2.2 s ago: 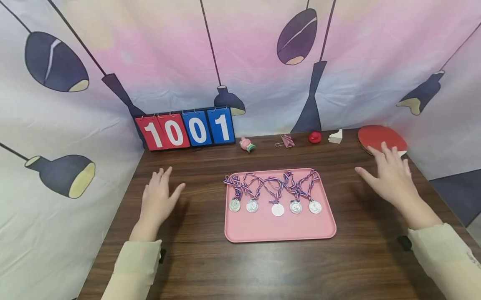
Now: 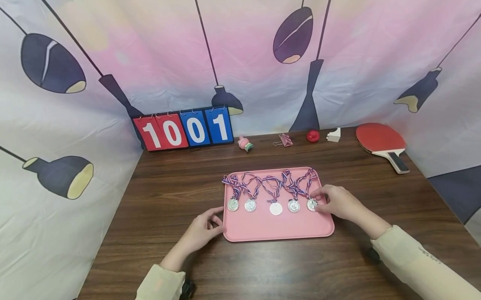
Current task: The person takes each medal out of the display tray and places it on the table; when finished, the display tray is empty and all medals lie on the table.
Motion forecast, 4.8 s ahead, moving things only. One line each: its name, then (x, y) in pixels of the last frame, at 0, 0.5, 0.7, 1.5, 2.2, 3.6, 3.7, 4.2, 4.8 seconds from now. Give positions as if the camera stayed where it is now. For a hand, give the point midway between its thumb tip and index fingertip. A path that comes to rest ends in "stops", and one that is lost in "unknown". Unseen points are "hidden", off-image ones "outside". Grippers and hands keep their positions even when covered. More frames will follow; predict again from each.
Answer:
silver medal with striped ribbon: (312, 204) (311, 204) (311, 204) (311, 203) (319, 188) (339, 186) stops
right hand: (308, 204) (309, 205) (308, 205) (310, 204) (319, 188) (339, 185) (338, 187) (338, 189) (317, 192)

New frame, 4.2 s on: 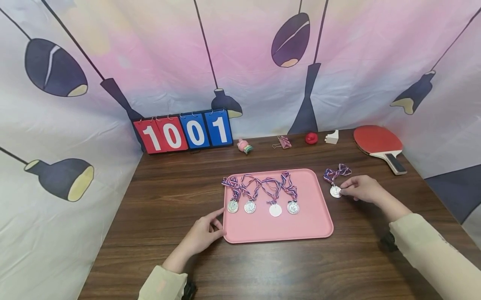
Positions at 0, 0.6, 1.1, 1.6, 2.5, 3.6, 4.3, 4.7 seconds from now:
silver medal with striped ribbon: (293, 207) (293, 207) (293, 207) (292, 207) (292, 205) (301, 187) (334, 168) (364, 162)
right hand: (337, 190) (315, 193) (297, 206) (291, 209) (292, 208) (301, 188) (336, 171) (364, 166)

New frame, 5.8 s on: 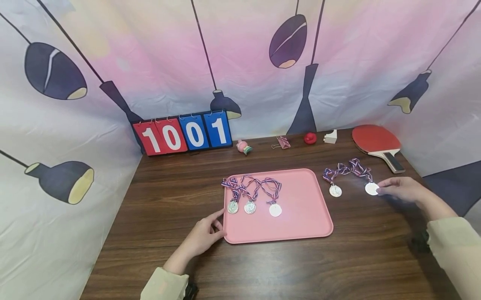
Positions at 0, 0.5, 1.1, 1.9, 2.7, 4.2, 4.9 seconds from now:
silver medal with striped ribbon: (275, 209) (275, 209) (275, 209) (275, 209) (275, 209) (279, 203) (296, 184)
right hand: (374, 190) (375, 187) (345, 174) (279, 202) (272, 209) (277, 200) (296, 182)

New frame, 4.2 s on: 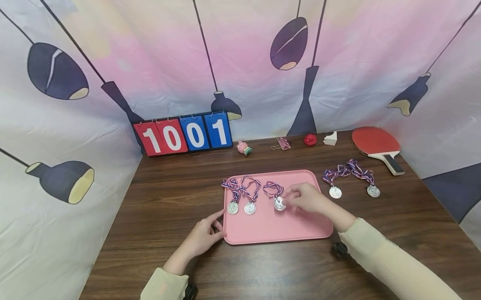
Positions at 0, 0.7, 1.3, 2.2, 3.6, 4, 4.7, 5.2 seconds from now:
silver medal with striped ribbon: (280, 203) (297, 185) (333, 182) (369, 205) (370, 226) (361, 202) stops
left hand: (220, 223) (220, 223) (220, 223) (220, 222) (220, 222) (220, 223) (219, 213) (226, 208)
right hand: (277, 201) (296, 183) (334, 182) (371, 204) (369, 226) (359, 217) (322, 215) (322, 216)

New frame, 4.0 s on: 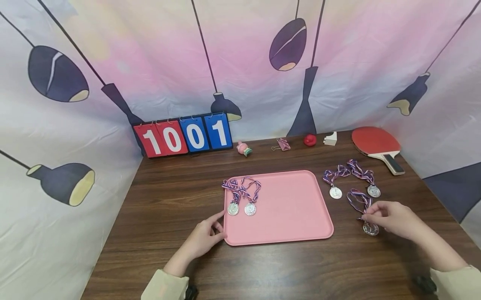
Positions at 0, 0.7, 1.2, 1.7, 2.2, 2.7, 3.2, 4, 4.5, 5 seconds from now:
silver medal with striped ribbon: (233, 208) (233, 208) (233, 208) (234, 207) (233, 207) (208, 183) (204, 194) (200, 207) stops
left hand: (220, 224) (219, 214) (227, 209) (228, 209) (225, 205) (200, 182) (194, 193) (191, 198) (232, 206) (243, 210)
right hand: (359, 217) (322, 215) stops

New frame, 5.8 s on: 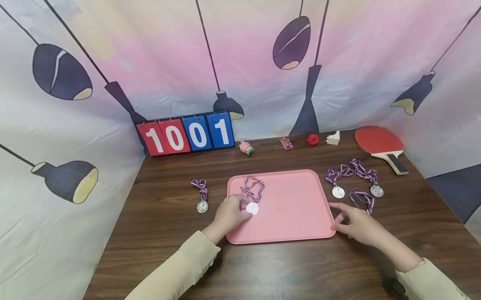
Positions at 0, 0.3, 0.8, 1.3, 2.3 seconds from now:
silver medal with striped ribbon: (253, 208) (253, 208) (254, 207) (238, 192) (177, 195)
left hand: (245, 211) (245, 210) (243, 206) (226, 193) (167, 196)

